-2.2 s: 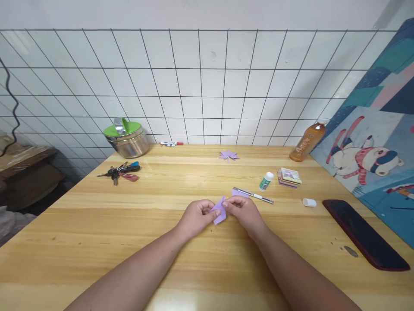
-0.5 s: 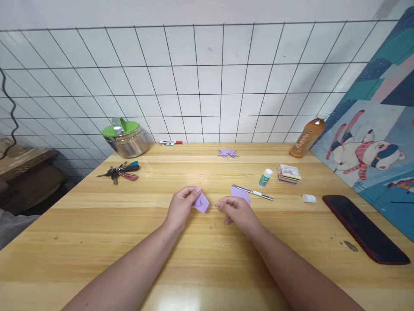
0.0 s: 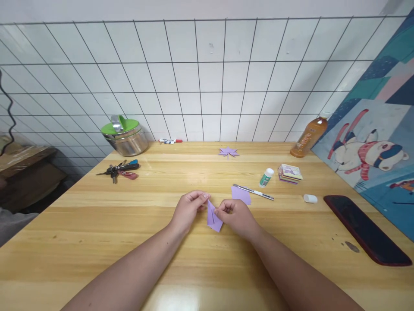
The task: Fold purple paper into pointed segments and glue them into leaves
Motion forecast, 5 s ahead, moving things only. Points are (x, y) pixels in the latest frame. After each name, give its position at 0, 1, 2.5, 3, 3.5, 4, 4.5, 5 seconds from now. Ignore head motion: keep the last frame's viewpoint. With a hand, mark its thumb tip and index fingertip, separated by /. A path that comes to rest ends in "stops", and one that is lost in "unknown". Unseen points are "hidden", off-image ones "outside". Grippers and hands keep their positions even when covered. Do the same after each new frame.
folded purple paper piece: (214, 217) (217, 208) (216, 196) (216, 195) (216, 197) (216, 197) (214, 203) (212, 212)
left hand: (209, 194)/(210, 198) (219, 206)/(217, 209) (218, 206)/(221, 212) (216, 204)/(216, 216) (216, 204)/(220, 212) (216, 204)/(217, 214) (217, 204)/(216, 208) (212, 199)/(215, 203)
right hand: (215, 210)/(219, 217) (220, 205)/(219, 206) (220, 202)/(221, 203) (218, 204)/(222, 187) (221, 201)/(220, 206) (218, 204)/(223, 208) (215, 210)/(219, 212) (216, 213)/(221, 218)

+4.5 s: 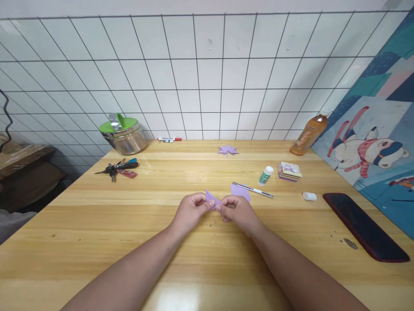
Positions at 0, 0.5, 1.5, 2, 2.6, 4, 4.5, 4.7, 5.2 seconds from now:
folded purple paper piece: (213, 201) (211, 210) (213, 201) (218, 216) (216, 202) (215, 200) (220, 202) (217, 206) (213, 203)
left hand: (216, 202)/(215, 206) (211, 197)/(214, 201) (216, 203)/(215, 206) (217, 217)/(214, 224) (217, 209)/(214, 212) (213, 201)/(214, 205) (215, 204)/(214, 207) (212, 199)/(214, 207) (209, 198)/(210, 202)
right hand: (214, 208)/(219, 210) (215, 211)/(220, 216) (217, 205)/(220, 209) (216, 205)/(220, 209) (218, 197)/(223, 202) (221, 204)/(214, 195) (229, 197)/(223, 190) (227, 201)/(218, 203) (216, 213)/(214, 205)

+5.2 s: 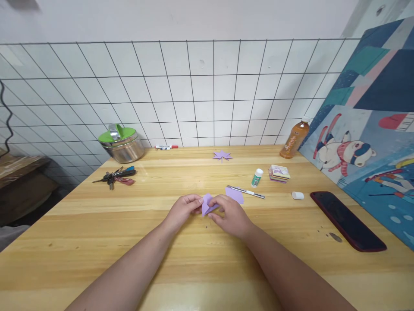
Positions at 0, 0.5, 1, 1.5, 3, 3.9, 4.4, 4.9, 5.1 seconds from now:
folded purple paper piece: (208, 205) (205, 203) (213, 203) (213, 207) (211, 205) (214, 210) (213, 214) stops
left hand: (204, 200)/(206, 204) (202, 197)/(202, 203) (210, 203)/(210, 203) (212, 207)/(212, 210) (213, 206)/(212, 208) (214, 208)/(213, 212) (210, 211)/(212, 213) stops
right hand: (212, 215)/(209, 207) (215, 215)/(208, 207) (212, 204)/(215, 199) (213, 205)/(212, 203) (216, 202)/(213, 198) (213, 204)/(212, 204) (216, 210)/(210, 209) stops

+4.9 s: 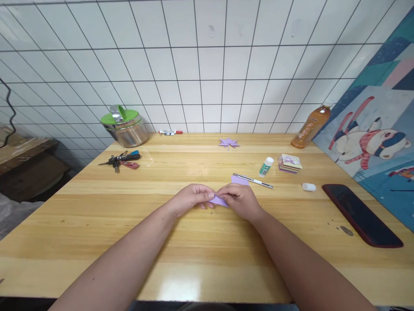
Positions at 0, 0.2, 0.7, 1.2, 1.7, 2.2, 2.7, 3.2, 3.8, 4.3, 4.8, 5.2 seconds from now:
folded purple paper piece: (218, 200) (218, 202) (218, 201) (216, 204) (217, 201) (220, 200) (220, 203) (218, 199) (214, 194) (217, 190) (217, 185) (219, 185)
left hand: (215, 196)/(217, 199) (216, 197)/(216, 198) (217, 197)/(216, 197) (216, 197)/(215, 199) (217, 195)/(215, 199) (217, 194)/(215, 197) (219, 198)/(217, 202) (216, 196)/(213, 199) (215, 189)/(214, 194) (212, 189)/(216, 192) (216, 190)/(218, 197) (219, 193)/(221, 199)
right hand: (223, 195)/(216, 196) (222, 195)/(215, 196) (223, 196)/(214, 197) (221, 198)/(213, 201) (219, 196)/(216, 191) (220, 193)/(220, 202) (221, 197)/(222, 204) (220, 191)/(220, 196) (224, 198)/(214, 189) (221, 195)/(215, 197) (219, 193)/(217, 192) (218, 189)/(222, 190)

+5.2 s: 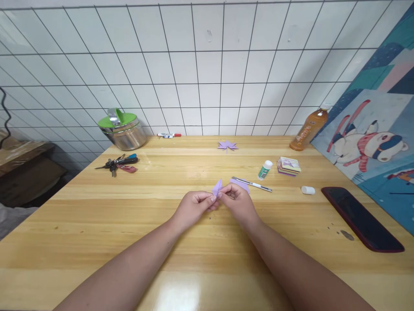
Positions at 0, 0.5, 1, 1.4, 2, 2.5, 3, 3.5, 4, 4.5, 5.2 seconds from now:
folded purple paper piece: (217, 189) (217, 189) (219, 189) (219, 197) (219, 200) (216, 200) (216, 202) (217, 205) (216, 200) (217, 197) (217, 201)
left hand: (218, 198)/(220, 204) (217, 196)/(218, 205) (218, 198)/(219, 204) (218, 201)/(217, 210) (217, 204)/(217, 212) (218, 202)/(218, 208) (220, 204)/(219, 209) (218, 198)/(219, 208) (216, 194)/(215, 203) (212, 192)/(215, 202) (215, 199)/(214, 209)
right hand: (217, 193)/(221, 195) (218, 193)/(224, 185) (217, 195)/(221, 202) (215, 196)/(218, 199) (219, 194)/(218, 194) (217, 193)/(214, 196) (218, 194)/(214, 199) (219, 193)/(216, 197) (217, 193)/(215, 196) (218, 191)/(220, 194) (217, 195)/(218, 200)

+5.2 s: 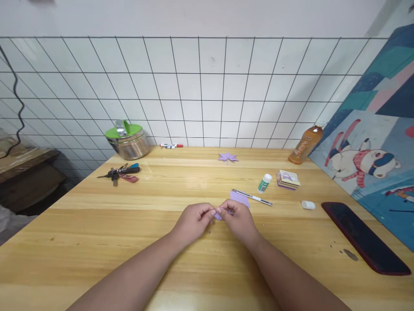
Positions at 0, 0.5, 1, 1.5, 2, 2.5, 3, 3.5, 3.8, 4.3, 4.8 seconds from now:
folded purple paper piece: (217, 214) (218, 206) (220, 208) (219, 211) (216, 206) (213, 208) (214, 208) (211, 208) (214, 209) (213, 207) (212, 206)
left hand: (215, 212)/(214, 222) (212, 207)/(211, 216) (214, 210)/(213, 219) (217, 214)/(219, 213) (215, 208)/(215, 207) (218, 212)/(217, 209) (218, 211)/(218, 212) (216, 213)/(215, 213) (218, 213)/(217, 211) (216, 209)/(214, 207) (217, 210)/(215, 207)
right hand: (217, 208)/(218, 213) (213, 213)/(217, 200) (214, 214)/(215, 201) (220, 209)/(219, 212) (216, 210)/(216, 208) (223, 208)/(216, 205) (217, 218)/(213, 207) (221, 213)/(213, 203) (222, 209)/(217, 209) (226, 218)/(215, 199) (221, 214)/(216, 213)

